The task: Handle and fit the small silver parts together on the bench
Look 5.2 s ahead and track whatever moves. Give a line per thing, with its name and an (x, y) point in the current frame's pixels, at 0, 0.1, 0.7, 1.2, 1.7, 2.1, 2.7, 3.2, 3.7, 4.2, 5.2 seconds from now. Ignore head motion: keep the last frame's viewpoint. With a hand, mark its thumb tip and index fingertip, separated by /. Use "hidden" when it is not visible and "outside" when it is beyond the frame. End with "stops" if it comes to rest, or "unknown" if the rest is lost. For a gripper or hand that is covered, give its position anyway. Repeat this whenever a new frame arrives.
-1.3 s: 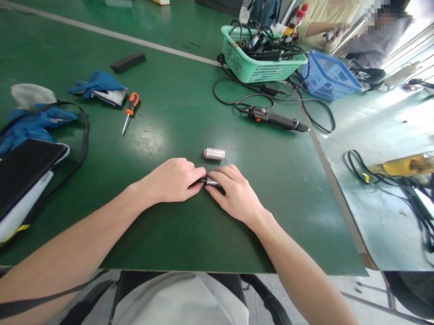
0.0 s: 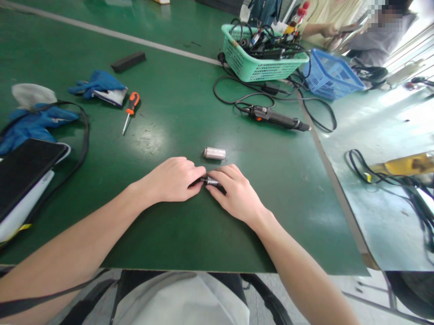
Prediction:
short silver cylindrical motor with shaft: (213, 181) (213, 181) (212, 181) (213, 181) (213, 181) (213, 181) (213, 181) (213, 181) (257, 161) (284, 149) (288, 150)
longer silver cylindrical motor: (215, 153) (215, 153) (215, 153) (215, 153) (215, 153) (215, 153) (215, 153) (215, 153) (215, 153) (215, 153) (216, 177)
right hand: (210, 186)/(205, 179) (209, 186)/(205, 179) (209, 186)/(205, 178) (209, 186)/(206, 178) (210, 186)/(206, 178) (211, 186)/(206, 178) (211, 185)/(206, 178) (211, 186)/(206, 178) (238, 177)/(228, 174) (285, 154)/(278, 145) (212, 182)/(208, 174)

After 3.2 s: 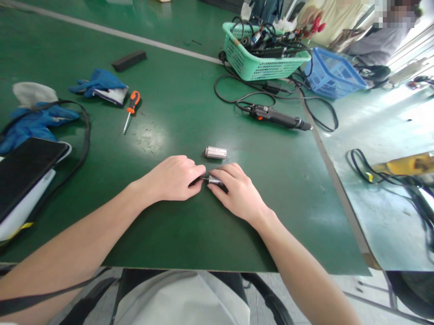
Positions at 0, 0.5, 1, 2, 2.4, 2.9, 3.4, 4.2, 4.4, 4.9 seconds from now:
short silver cylindrical motor with shaft: (214, 180) (258, 160) (286, 149) (290, 149) stops
longer silver cylindrical motor: (216, 153) (216, 153) (216, 153) (217, 176) stops
left hand: (200, 180)/(196, 180) (207, 186)/(197, 179) (205, 180)/(197, 177) (203, 178)/(198, 173) stops
right hand: (212, 185)/(208, 177) (240, 176)/(229, 173) (287, 153)/(279, 144) (213, 181)/(209, 173) (214, 183)/(207, 172) stops

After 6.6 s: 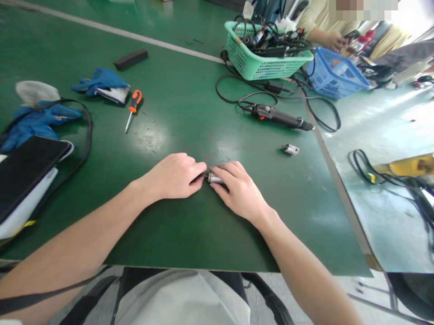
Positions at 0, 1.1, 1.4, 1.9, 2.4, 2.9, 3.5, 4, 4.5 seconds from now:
short silver cylindrical motor with shaft: (292, 149) (292, 149) (292, 149) (292, 149) (292, 149) (262, 156) (217, 167) (221, 164) (222, 178)
longer silver cylindrical motor: (218, 178) (218, 178) (218, 179) (252, 166) (285, 136) (250, 155) (217, 154) stops
left hand: (202, 177)/(196, 177) (203, 176)/(197, 177) (205, 178)/(197, 177) (207, 183)/(198, 178) (206, 181)/(199, 177) (205, 179)/(199, 178) (203, 174)/(199, 173) (197, 168)/(210, 153) (197, 169)/(210, 154)
right hand: (214, 183)/(207, 172) (214, 183)/(207, 171) (216, 184)/(206, 175) (255, 168)/(245, 165) (285, 132)/(280, 131) (249, 159)/(244, 149) (222, 163)/(212, 149) (222, 167)/(216, 161) (221, 181)/(215, 178)

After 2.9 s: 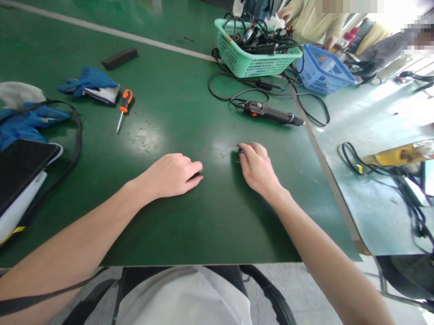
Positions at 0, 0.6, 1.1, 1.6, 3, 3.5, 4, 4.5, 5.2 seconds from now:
short silver cylindrical motor with shaft: (253, 151) (209, 163) (212, 159) (213, 173) (210, 173) stops
longer silver cylindrical motor: (243, 151) (210, 151) stops
left hand: (199, 176)/(193, 177) (197, 171)/(193, 171) (191, 166)/(203, 151) (191, 167)/(203, 152) (198, 175)/(194, 175) stops
right hand: (242, 155)/(237, 145) (215, 160)/(205, 147) (215, 164)/(209, 158) (215, 178)/(209, 175) (208, 180)/(204, 173) stops

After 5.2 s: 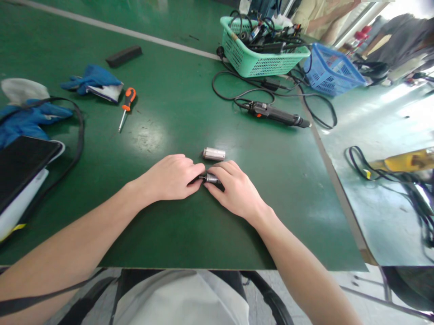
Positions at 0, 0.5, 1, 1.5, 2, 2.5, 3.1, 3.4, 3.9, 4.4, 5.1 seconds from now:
short silver cylindrical motor with shaft: (212, 178) (213, 177) (213, 178) (213, 178) (213, 178) (258, 162) (291, 150) stops
longer silver cylindrical motor: (214, 153) (214, 153) (214, 153) (214, 153) (214, 153) (214, 153) (214, 153) (214, 153) (213, 175) stops
right hand: (208, 183)/(206, 177) (208, 184)/(206, 177) (209, 184)/(207, 178) (209, 183)/(207, 177) (209, 183)/(207, 177) (234, 177)/(224, 176) (287, 153)/(285, 139) (222, 157)/(218, 144) (212, 180)/(205, 175) (211, 182)/(202, 172) (212, 180)/(202, 170)

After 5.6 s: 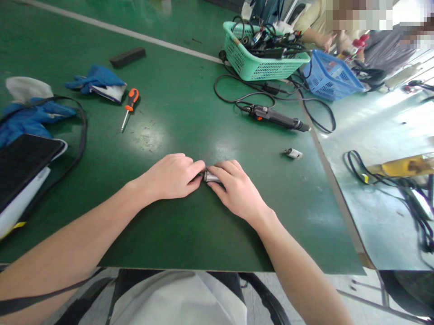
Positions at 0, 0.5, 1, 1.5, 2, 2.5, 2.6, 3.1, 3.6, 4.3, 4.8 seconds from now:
longer silver cylindrical motor: (214, 176) (214, 176) (213, 177) (214, 176) (214, 176) (214, 176) (214, 176) (214, 176) (213, 179) (261, 139) (290, 146)

